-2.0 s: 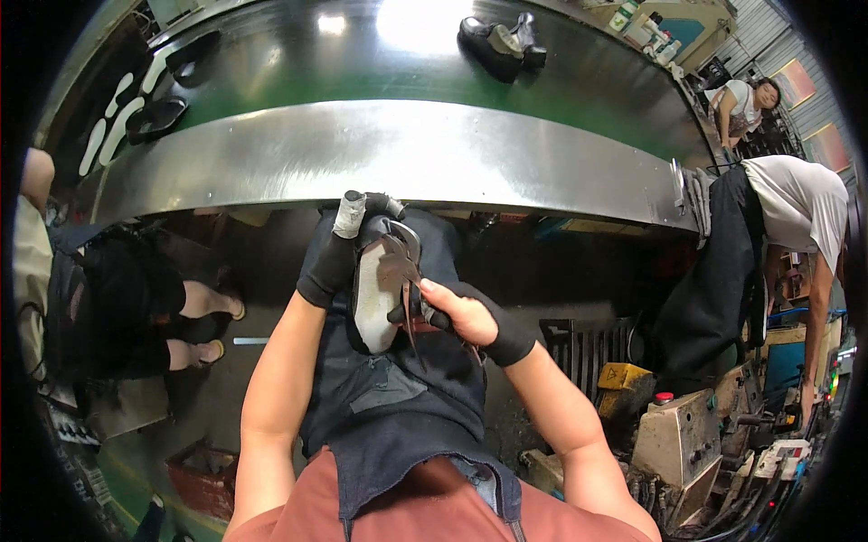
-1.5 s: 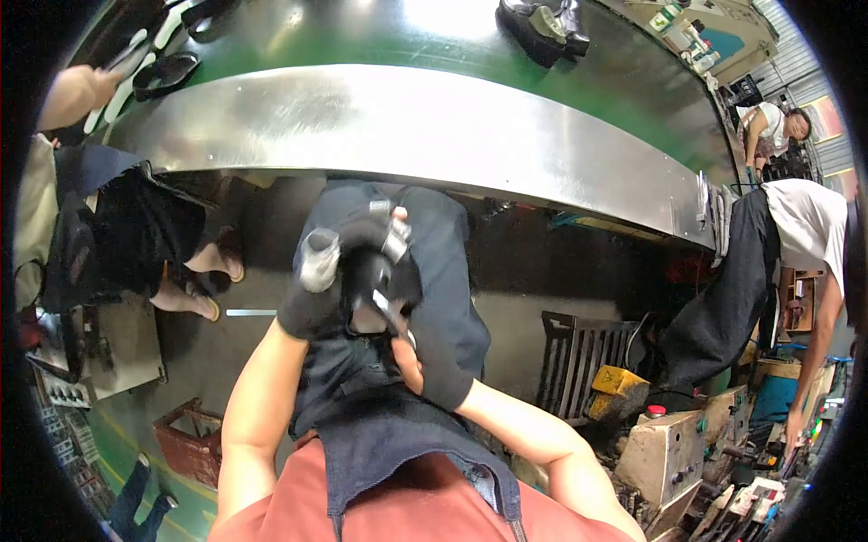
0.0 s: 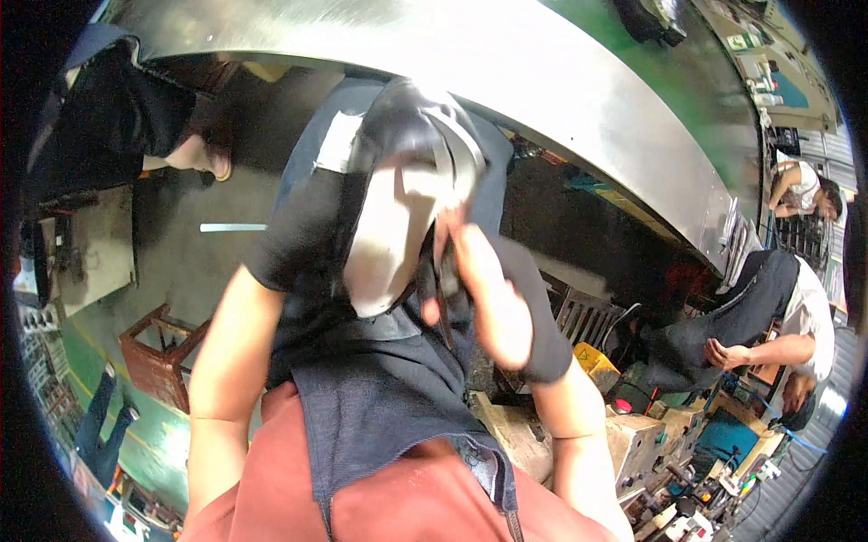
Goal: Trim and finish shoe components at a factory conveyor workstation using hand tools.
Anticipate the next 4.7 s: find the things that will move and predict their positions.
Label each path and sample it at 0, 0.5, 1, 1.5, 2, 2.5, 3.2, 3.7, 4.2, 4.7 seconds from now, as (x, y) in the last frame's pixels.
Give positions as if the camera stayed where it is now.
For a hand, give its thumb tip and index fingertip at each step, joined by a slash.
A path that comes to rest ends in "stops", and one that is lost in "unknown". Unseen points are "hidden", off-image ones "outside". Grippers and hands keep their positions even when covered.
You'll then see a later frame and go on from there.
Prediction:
metal lasting pliers: (449, 217) (450, 190) (465, 234) (444, 238) (469, 249) (447, 281) (511, 284) (464, 274) (463, 264) (377, 375)
black shoe with white insole: (400, 203) (414, 212) (430, 208) (424, 204) (429, 196) (429, 193) (345, 230) (460, 208) (461, 186) (421, 175)
left hand: (373, 178)/(378, 138) (408, 239)/(375, 179) (421, 196)/(399, 154) (417, 255)/(377, 178) (400, 246)/(377, 212) (395, 269)/(376, 231) (345, 211)/(318, 103) (420, 283)/(392, 213) (425, 215)/(396, 174) (404, 195)/(377, 147)
right hand: (452, 236)/(425, 260) (460, 214)/(474, 230) (479, 234)/(479, 263) (453, 261)/(463, 268) (475, 268)/(480, 291) (452, 308)/(465, 320) (501, 314)/(496, 328) (475, 301)/(489, 305) (478, 280)/(485, 294) (405, 390)/(436, 359)

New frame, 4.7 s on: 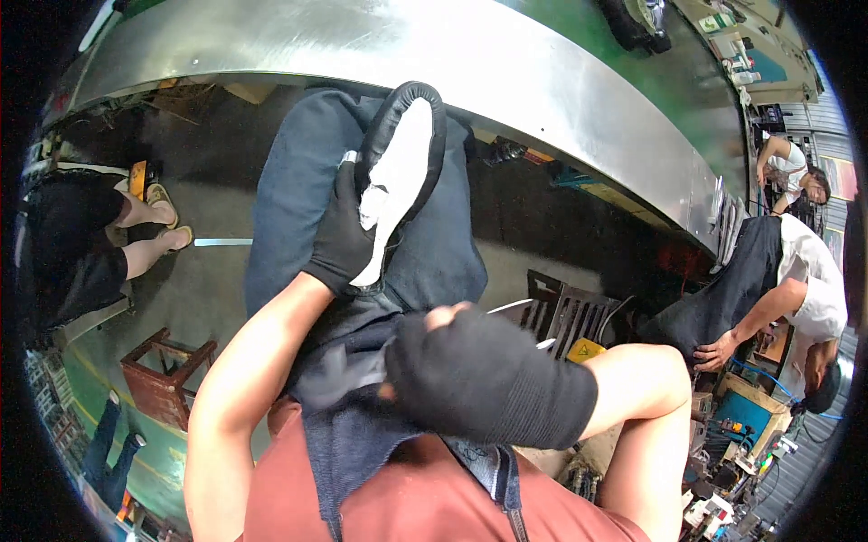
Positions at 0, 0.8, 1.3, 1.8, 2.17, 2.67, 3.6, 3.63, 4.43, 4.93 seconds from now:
metal lasting pliers: (364, 370) (445, 216) (369, 344) (477, 249) (502, 212) (468, 289) (446, 283) (445, 278) (456, 236) (464, 224)
black shoe with white insole: (397, 179) (423, 196) (429, 195) (413, 198) (418, 203) (411, 212) outside stops
left hand: (382, 198)/(352, 155) (397, 161)/(410, 153) (434, 239)/(401, 157) (404, 199)/(390, 150) (430, 190)/(394, 161) (426, 242)/(387, 149) (388, 95)/(387, 71) (388, 82)/(387, 60) outside (298, 7)/outside
right hand: (392, 383)/(421, 351) (451, 246)/(453, 260) (415, 317)/(448, 287) (485, 275)/(493, 285) (504, 252)/(499, 275) (472, 292)/(437, 330) (453, 275)/(425, 303) (451, 269)/(426, 297) (450, 228)/(427, 251) (479, 234)/(451, 247)

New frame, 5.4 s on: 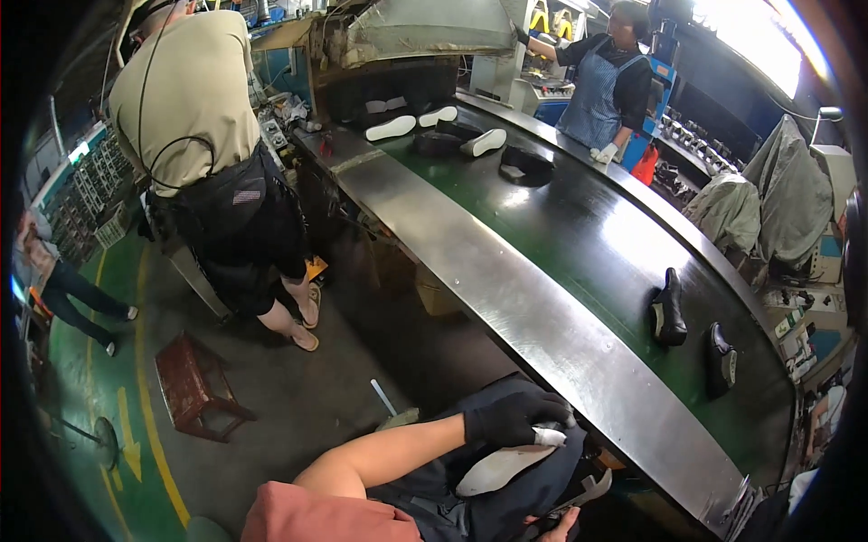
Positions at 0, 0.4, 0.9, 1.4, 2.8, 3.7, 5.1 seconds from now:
metal lasting pliers: (576, 501) (546, 488) (521, 464) (520, 466) (546, 469) (568, 486) (504, 495)
black shoe with white insole: (509, 465) (535, 449) (593, 439) (595, 434) (549, 453) (541, 456) (538, 453)
left hand: (559, 438)/(565, 422) (569, 427)/(570, 434) (561, 412)/(562, 429) (557, 419)/(557, 432) (515, 460)/(516, 433) (524, 454)/(525, 422) (478, 505)/(489, 452)
right hand: (576, 513)/(546, 515) (546, 503)/(533, 490) (506, 478)/(490, 484) (517, 481)/(494, 493) (555, 472)/(526, 481) (569, 498)/(580, 514) (510, 501)/(514, 507)

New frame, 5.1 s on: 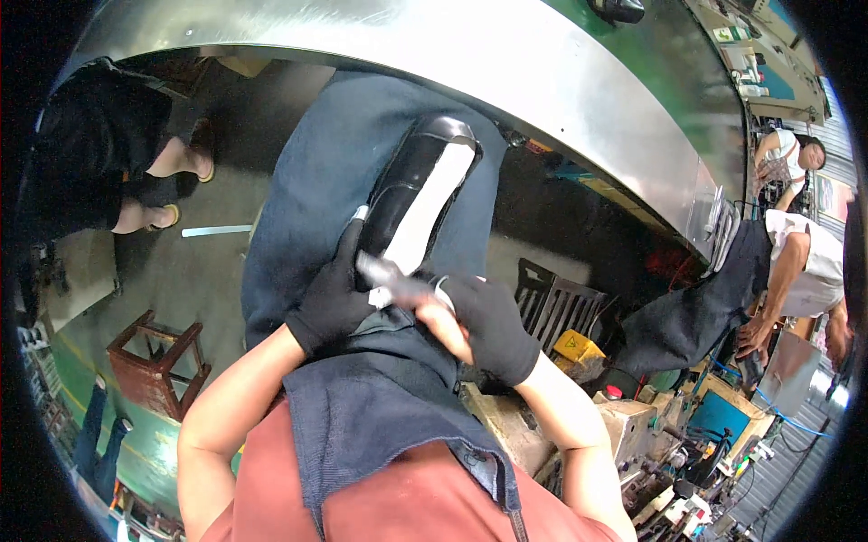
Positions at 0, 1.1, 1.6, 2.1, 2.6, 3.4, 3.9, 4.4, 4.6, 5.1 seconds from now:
metal lasting pliers: (407, 287) (433, 271) (442, 252) (382, 321) (456, 246) (435, 281) (438, 277) (459, 302) (464, 292) (449, 294)
black shoe with white insole: (418, 203) (441, 208) (417, 184) (400, 188) (409, 196) (416, 207) (418, 196) (478, 60) outside outside
left hand: (393, 294)/(362, 213) (404, 285)/(379, 220) (398, 208)/(372, 169) (391, 200)/(404, 185) (404, 174)/(421, 189) (415, 161)/(443, 179) (415, 257)/(416, 179) (502, 8)/(518, 10) (543, 214)/(584, 173) (355, 91)/(354, 56)
right hand: (419, 300)/(433, 294) (447, 301)/(470, 302) (451, 273)/(476, 257) (416, 330)/(426, 311) (466, 263)/(471, 279) (445, 307)/(461, 301) (462, 295)/(466, 266) (466, 312)/(433, 330) (462, 305)/(439, 322) (446, 300)/(432, 329)

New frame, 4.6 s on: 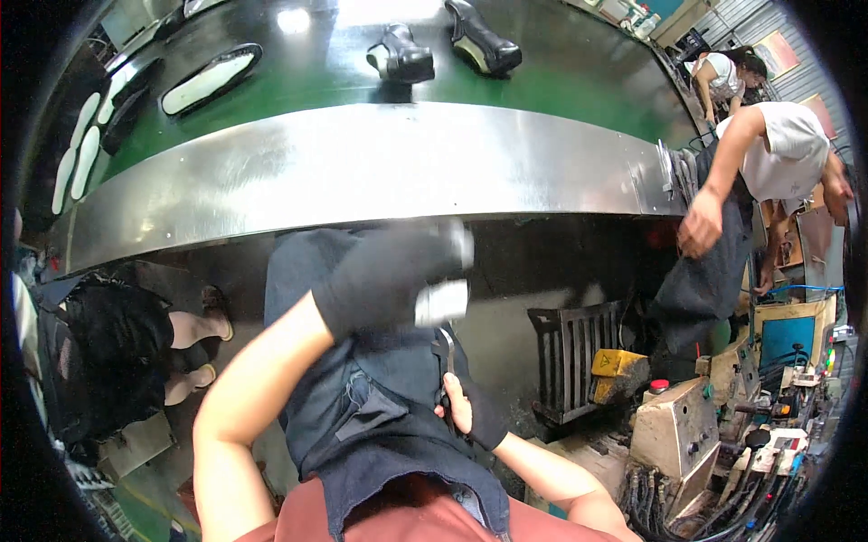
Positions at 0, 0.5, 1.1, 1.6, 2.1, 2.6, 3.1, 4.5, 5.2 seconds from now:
metal lasting pliers: (448, 363) (437, 369) (417, 317) (424, 315) (455, 341) (381, 338) (352, 323) (371, 321) (380, 313)
black shoe with white insole: (210, 79) (210, 79) (216, 76) (210, 76) (260, 373) (302, 350) (317, 339) (318, 329) (344, 310)
left hand: (441, 284)/(453, 238) (290, 250)/(278, 225) (197, 92)/(166, 82) (219, 98)/(210, 103) (271, 301)/(260, 263) (277, 240)/(328, 251) (302, 267)/(342, 271) (316, 324)/(319, 300) (370, 344)/(321, 306)
right hand: (448, 374)/(439, 394) (435, 375)/(437, 402) (393, 286)/(394, 304) (404, 289)/(404, 304) (466, 349)/(445, 361) (396, 358)/(373, 363) (350, 350)/(349, 367) (368, 361)/(378, 372) (390, 329)/(420, 317)

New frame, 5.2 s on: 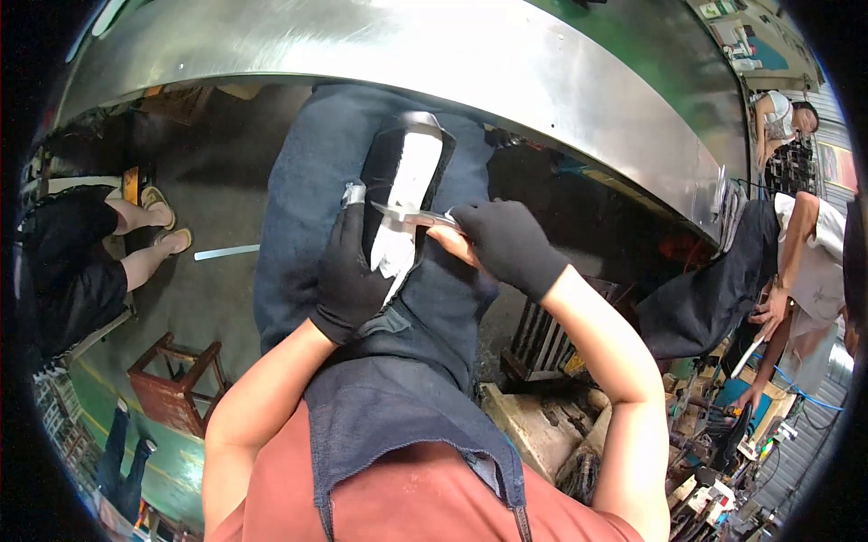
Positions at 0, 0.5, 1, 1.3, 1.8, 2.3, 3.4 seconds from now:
metal lasting pliers: (427, 218) (474, 207) (437, 286) (425, 273) (420, 318) (398, 351) (458, 268)
left hand: (400, 251)/(358, 191) (398, 185)/(368, 143) (343, 253)/(369, 257) (388, 258)/(370, 233) (388, 276)/(353, 236) (405, 302)/(354, 233) (393, 267)/(361, 210)
right hand: (437, 240)/(471, 237) (489, 229)/(527, 227) (446, 308)/(452, 316) (445, 307)/(460, 308) (433, 343)/(451, 338) (412, 336)/(431, 315) (474, 293)/(476, 304)

